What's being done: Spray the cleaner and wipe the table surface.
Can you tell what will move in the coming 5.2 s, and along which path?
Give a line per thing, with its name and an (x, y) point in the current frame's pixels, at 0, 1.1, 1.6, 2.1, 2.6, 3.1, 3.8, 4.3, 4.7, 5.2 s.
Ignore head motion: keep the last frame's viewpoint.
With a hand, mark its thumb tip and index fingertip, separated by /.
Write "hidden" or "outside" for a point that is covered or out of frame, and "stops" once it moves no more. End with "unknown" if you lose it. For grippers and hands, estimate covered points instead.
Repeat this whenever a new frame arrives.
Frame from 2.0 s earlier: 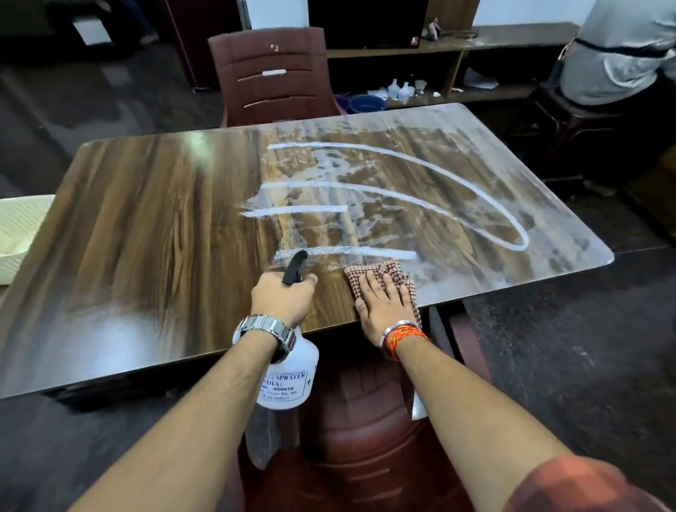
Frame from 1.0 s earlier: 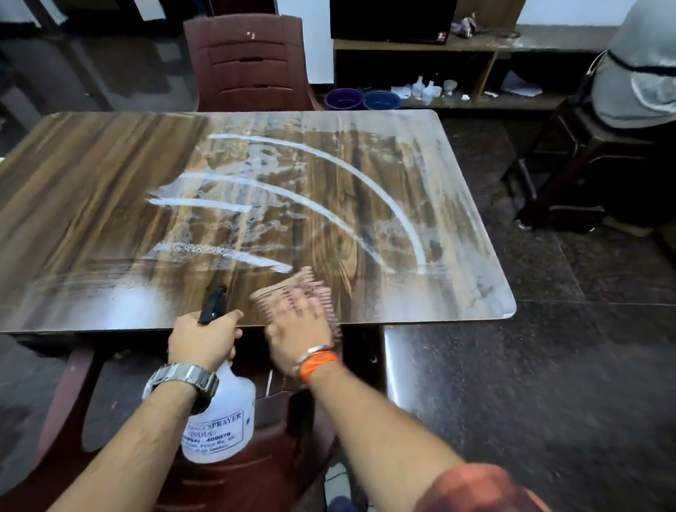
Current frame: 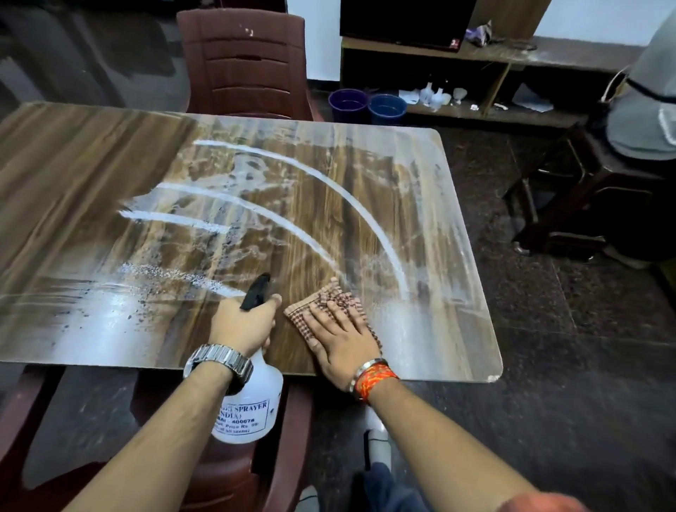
white spray bottle with black nozzle: (251, 393) (193, 342) (152, 325) (148, 302) (158, 262) (190, 266) (247, 293) (302, 332) (356, 363) (380, 340)
red and white checkered cloth: (331, 315) (258, 222) (172, 256) (145, 252) (243, 137) (290, 147) (344, 192) (397, 234) (387, 331) (429, 267)
left hand: (277, 295)/(272, 321) (175, 270)/(180, 285) (127, 257)/(134, 271) (118, 243)/(125, 255) (139, 205)/(143, 212) (175, 210)/(181, 221) (245, 226)/(244, 237) (298, 257)/(300, 267) (347, 276)/(353, 292) (369, 259)/(371, 271)
right hand: (315, 337)/(311, 310) (245, 240)/(238, 223) (169, 279)/(146, 272) (138, 281)/(125, 281) (230, 145)/(230, 134) (277, 155)/(276, 145) (327, 204)/(325, 190) (388, 249)/(380, 232) (388, 376)/(363, 353) (421, 288)/(408, 270)

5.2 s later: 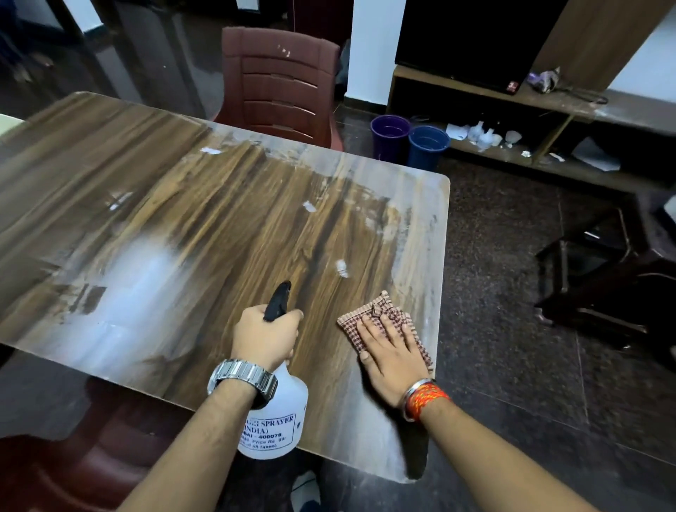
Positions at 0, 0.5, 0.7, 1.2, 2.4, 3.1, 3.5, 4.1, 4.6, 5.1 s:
white spray bottle with black nozzle: (277, 406) (342, 359) (376, 366) (368, 341) (489, 293) (487, 228) (483, 179) (437, 165) (415, 146) (397, 150)
red and white checkered cloth: (382, 329) (382, 317) (386, 313) (348, 240) (420, 226) (409, 175) (420, 183) (362, 167) (297, 151) (317, 198)
left hand: (297, 312)/(295, 326) (351, 273)/(342, 290) (365, 276)/(368, 298) (334, 274)/(338, 286) (432, 249)/(436, 268) (433, 195)/(440, 207) (432, 163)/(444, 167) (387, 159)/(396, 163) (372, 148)/(381, 159) (358, 163)/(366, 162)
right hand: (364, 352)/(361, 327) (374, 347)/(364, 322) (383, 349)/(368, 328) (352, 264)/(334, 253) (433, 247)/(410, 238) (426, 187)/(407, 188) (445, 186)/(430, 197) (388, 174)/(369, 184) (313, 157)/(294, 169) (338, 191)/(331, 208)

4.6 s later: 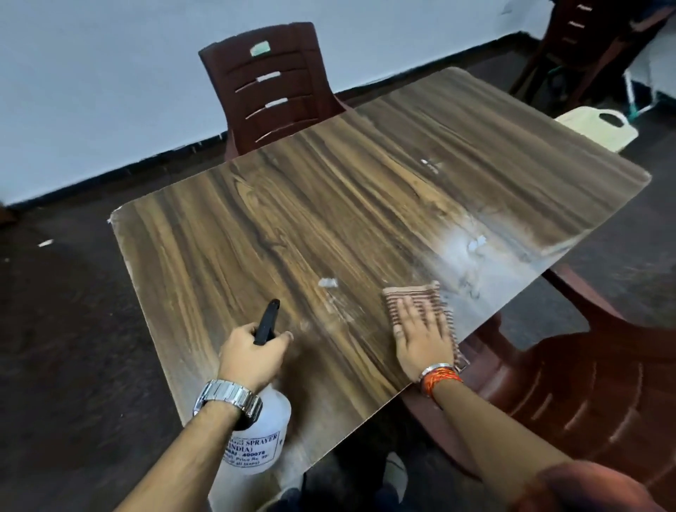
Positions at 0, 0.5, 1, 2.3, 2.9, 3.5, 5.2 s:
white spray bottle with black nozzle: (262, 424) (284, 390) (331, 324) (401, 249) (403, 252) (374, 327) (393, 468)
red and white checkered cloth: (420, 317) (333, 295) (393, 326) (427, 194) (466, 194) (420, 297) (476, 442)
left hand: (292, 330)/(281, 345) (297, 310)/(292, 322) (350, 258)/(344, 270) (410, 204)/(405, 213) (407, 207)/(404, 214) (383, 259)/(378, 270) (437, 367)/(424, 376)
right hand: (397, 328)/(398, 303) (328, 325)/(314, 305) (394, 357)/(371, 336) (422, 212)/(405, 200) (456, 206)/(446, 192) (401, 328)/(395, 299) (468, 434)/(465, 408)

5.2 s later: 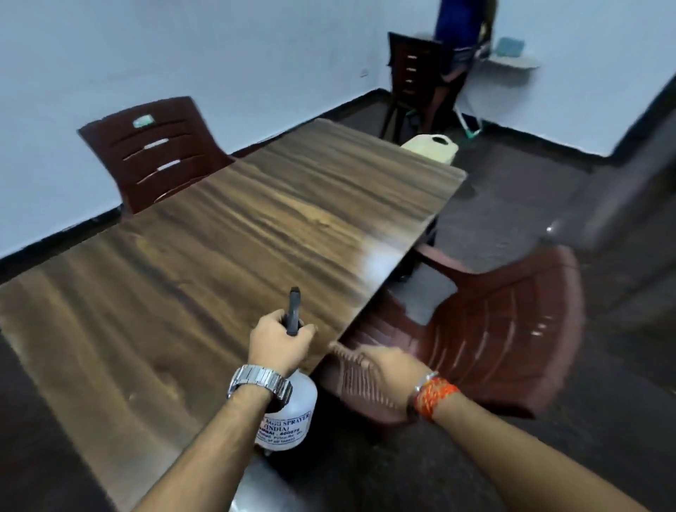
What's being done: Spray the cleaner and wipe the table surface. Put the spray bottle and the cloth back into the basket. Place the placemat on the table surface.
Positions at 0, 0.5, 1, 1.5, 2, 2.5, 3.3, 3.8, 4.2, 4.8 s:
white spray bottle with black nozzle: (289, 405) (546, 323) (570, 223) (557, 165) (507, 133) (451, 129) (431, 158) stops
red and white checkered cloth: (359, 375) (559, 266) (589, 203) (556, 153) (487, 136) (442, 142) (426, 172) (430, 165) stops
left hand: (315, 324)/(305, 333) (558, 292)/(552, 270) (592, 208)/(573, 183) (573, 148)/(547, 139) (508, 125)/(500, 116) (454, 124)/(438, 123) (431, 161)/(419, 158) (419, 141)/(410, 140) (406, 133)/(395, 134) (388, 147)/(372, 143)
right hand: (351, 370)/(348, 353) (606, 250)/(592, 248) (636, 178)/(616, 163) (590, 130)/(573, 127) (505, 114)/(495, 116) (455, 123)/(447, 125) (443, 156)/(434, 160) (435, 142)/(431, 145) (420, 125)/(413, 123) (395, 136)/(387, 133)

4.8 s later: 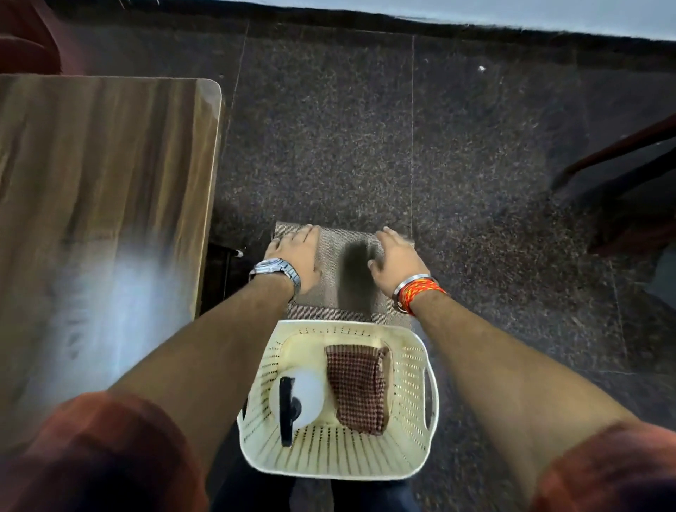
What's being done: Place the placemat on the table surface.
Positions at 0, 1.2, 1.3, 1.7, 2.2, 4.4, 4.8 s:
gray-brown woven placemat: (336, 269) (327, 255) (300, 237) outside outside outside outside
left hand: (321, 267)/(314, 223) (290, 264)/(301, 249) (245, 251)/(256, 241) outside outside outside outside
right hand: (373, 259)/(381, 229) (360, 245)/(347, 241) (332, 214)/(315, 215) outside outside outside outside

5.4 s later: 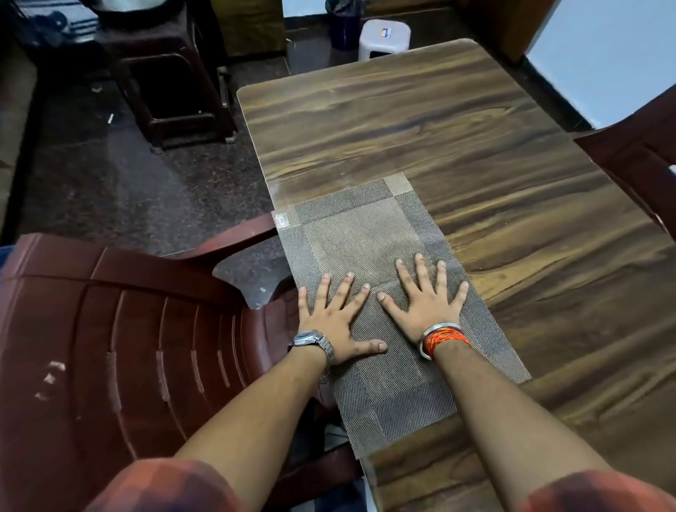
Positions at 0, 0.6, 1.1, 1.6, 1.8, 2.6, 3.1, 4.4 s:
gray-brown woven placemat: (386, 299) (384, 294) (382, 292) (378, 241) stops
left hand: (387, 344)/(367, 282) (388, 341)/(366, 278) (386, 327)/(363, 270) (435, 423)/(431, 355) outside/(485, 465) outside outside outside
right hand: (382, 293)/(400, 260) (382, 290)/(413, 252) (405, 277)/(459, 245) (470, 402)/(529, 371) outside/(582, 507) outside outside outside

